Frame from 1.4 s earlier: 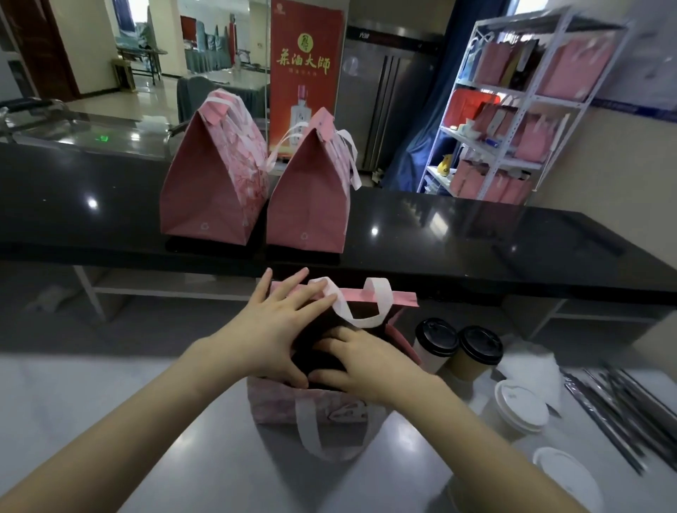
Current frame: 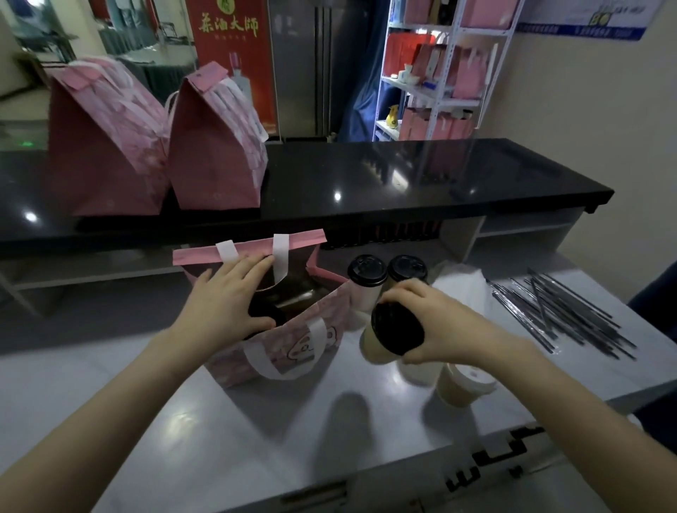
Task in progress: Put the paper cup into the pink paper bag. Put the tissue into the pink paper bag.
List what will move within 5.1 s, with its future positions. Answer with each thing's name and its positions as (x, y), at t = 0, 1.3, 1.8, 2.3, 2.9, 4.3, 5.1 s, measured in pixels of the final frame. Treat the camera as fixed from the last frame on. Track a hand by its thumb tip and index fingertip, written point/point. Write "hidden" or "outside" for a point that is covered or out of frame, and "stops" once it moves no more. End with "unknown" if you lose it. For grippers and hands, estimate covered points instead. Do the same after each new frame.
pink paper bag with white handles: (277, 317) (288, 335) (292, 334) (295, 335) (293, 335) (279, 329) (243, 334)
brown paper cup with black lid: (389, 332) (304, 328) (303, 334) (297, 330) (290, 326) hidden hidden
left hand: (280, 318)/(271, 248) (264, 362)/(278, 260) (275, 362)/(280, 261) (284, 354)/(288, 277) (266, 337)/(271, 261) (325, 274)/(329, 252) (458, 278)/(450, 261)
right hand: (402, 362)/(379, 302) (328, 334)/(288, 300) (320, 330)/(287, 283) (308, 339)/(294, 297) (303, 336)/(280, 290) (368, 246)/(371, 237) (476, 281)/(481, 273)

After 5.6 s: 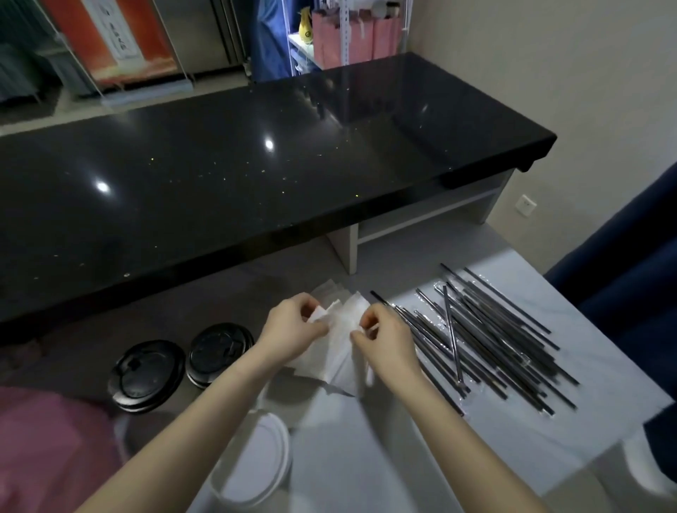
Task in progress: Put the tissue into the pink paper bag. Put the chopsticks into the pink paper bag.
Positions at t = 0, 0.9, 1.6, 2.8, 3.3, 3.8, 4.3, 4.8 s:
pink paper bag with white handles: (53, 455) (53, 455) (13, 495) hidden hidden hidden hidden hidden
white tissue: (336, 344) (188, 358) outside hidden hidden hidden hidden hidden
bunch of wrapped black chopsticks: hidden hidden hidden hidden (434, 351) (444, 348) (441, 346) (161, 375)
left hand: (326, 325)/(321, 315) (172, 382)/(154, 334) outside (283, 400)/(293, 388) (422, 364)/(425, 345) (420, 339)/(423, 326) (424, 343)/(429, 315) (128, 378)/(124, 367)
right hand: (355, 334)/(363, 329) (188, 360)/(207, 304) outside (370, 386)/(377, 346) (440, 365)/(464, 349) (469, 360)/(471, 361) (476, 368)/(471, 356) (208, 393)/(183, 360)

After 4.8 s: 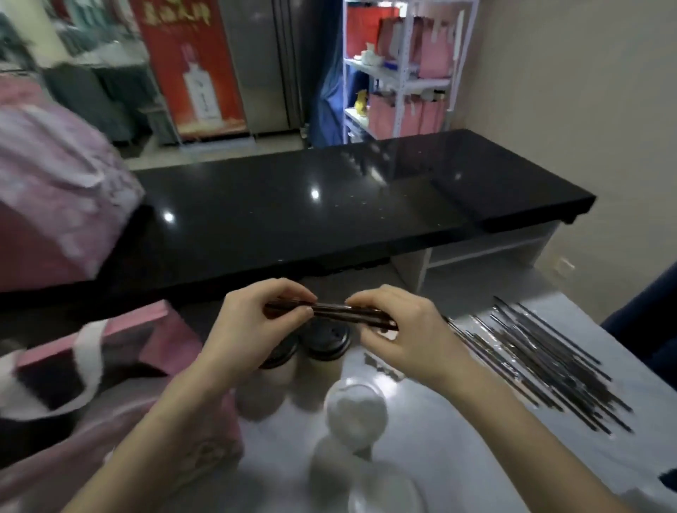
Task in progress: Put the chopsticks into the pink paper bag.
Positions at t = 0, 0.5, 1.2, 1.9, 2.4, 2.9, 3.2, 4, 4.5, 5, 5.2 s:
pink paper bag with white handles: (106, 407) (106, 407) (106, 407) outside outside outside outside outside outside outside outside
bunch of wrapped black chopsticks: (333, 312) outside (12, 467) hidden hidden hidden hidden hidden hidden hidden hidden
left hand: (310, 312)/(316, 301) outside outside (10, 420)/outside outside outside outside outside outside outside (41, 417)/(47, 382)
right hand: (362, 328)/(347, 305) (13, 394)/(9, 383) (80, 431)/(77, 409) (108, 333)/(106, 334) (141, 388)/(105, 356) (163, 365)/(136, 358) (159, 357)/(133, 355) (176, 353)/(153, 363) (172, 369)/(158, 365) (136, 361)/(123, 339) (94, 390)/(100, 360)

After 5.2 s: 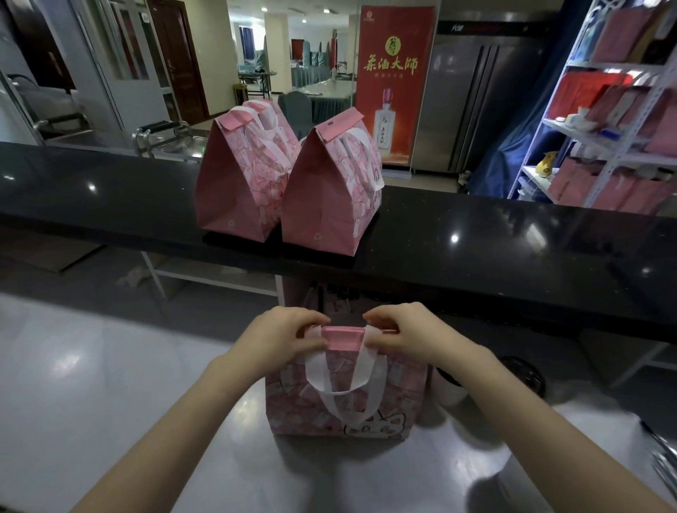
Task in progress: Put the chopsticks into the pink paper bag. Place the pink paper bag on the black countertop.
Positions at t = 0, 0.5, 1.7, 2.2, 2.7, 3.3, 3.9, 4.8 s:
pink paper bag with white handles: (345, 383) (347, 385) (331, 392) (330, 394) (311, 465) (161, 350) (109, 228) (209, 185)
left hand: (328, 339)/(330, 317) (339, 335)/(336, 326) (269, 376)/(282, 376) (281, 491)/(274, 411) outside outside outside (133, 201)/(119, 168)
right hand: (364, 338)/(362, 317) (360, 338)/(359, 336) (391, 342)/(403, 323) (310, 491)/(365, 423) outside (91, 506)/(78, 425) outside (159, 208)/(161, 159)

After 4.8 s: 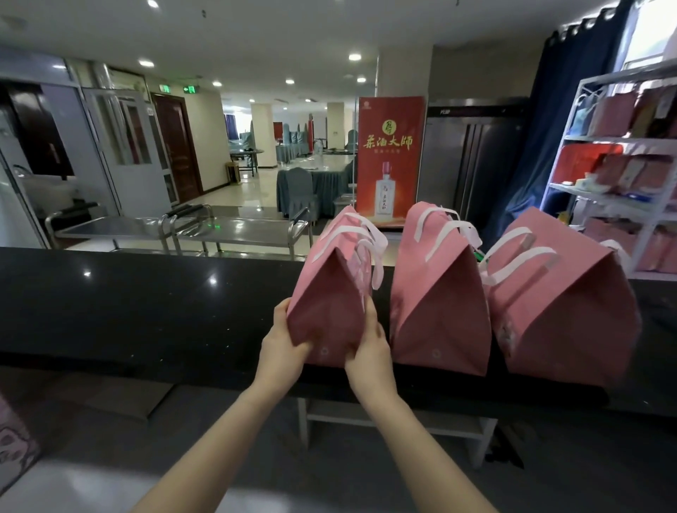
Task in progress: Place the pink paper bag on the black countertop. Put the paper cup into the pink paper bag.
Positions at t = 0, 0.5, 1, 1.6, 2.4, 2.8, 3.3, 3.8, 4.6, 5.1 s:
pink paper bag with white handles: (13, 444) (13, 444) (13, 444) outside outside outside outside outside (545, 476) outside
left hand: (315, 337)/(294, 297) (264, 355)/(256, 322) outside outside outside outside outside outside outside outside
right hand: (353, 346)/(365, 288) (320, 329)/(328, 279) outside outside outside outside outside outside outside outside

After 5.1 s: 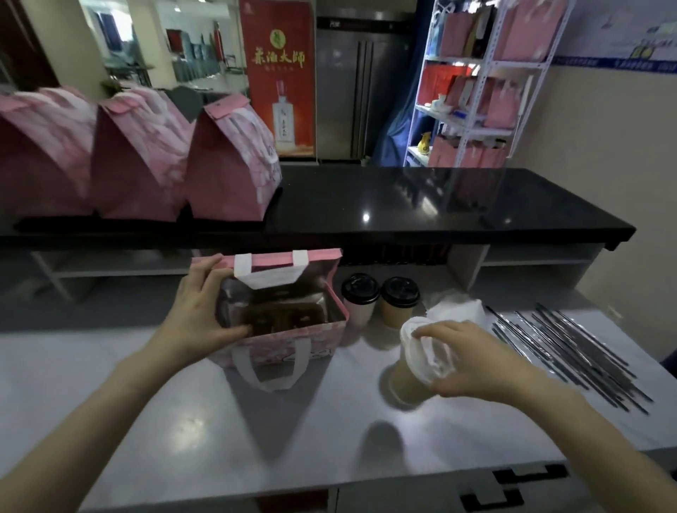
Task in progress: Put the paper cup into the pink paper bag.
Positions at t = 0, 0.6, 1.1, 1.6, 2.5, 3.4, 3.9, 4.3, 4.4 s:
pink paper bag with white handles: (277, 315) (272, 311) (264, 302) (260, 309) (261, 300) (258, 301) (272, 308) (277, 312) (276, 313)
brown paper cup with white lid: (421, 368) (305, 272) (282, 304) (284, 325) (255, 330) (254, 328) (282, 334) stops
white paper cup with white lid: (415, 331) (415, 331) (415, 331) (415, 331) (415, 331) (415, 331) (415, 331) (412, 351) (415, 350)
left hand: (246, 333)/(236, 271) (256, 331)/(258, 257) (254, 331)/(260, 267) (233, 342)/(253, 269) (233, 345)/(238, 259) (238, 339)/(242, 255) (288, 331)/(291, 256) (305, 348)/(310, 274) (304, 346)/(307, 275)
right hand: (430, 382)/(410, 335) (303, 279)/(279, 222) (277, 316)/(251, 270) (278, 336)/(251, 294) (247, 330)/(230, 309) (248, 332)/(236, 302) (338, 336)/(331, 334) (398, 328)/(395, 307) (405, 339)/(403, 310)

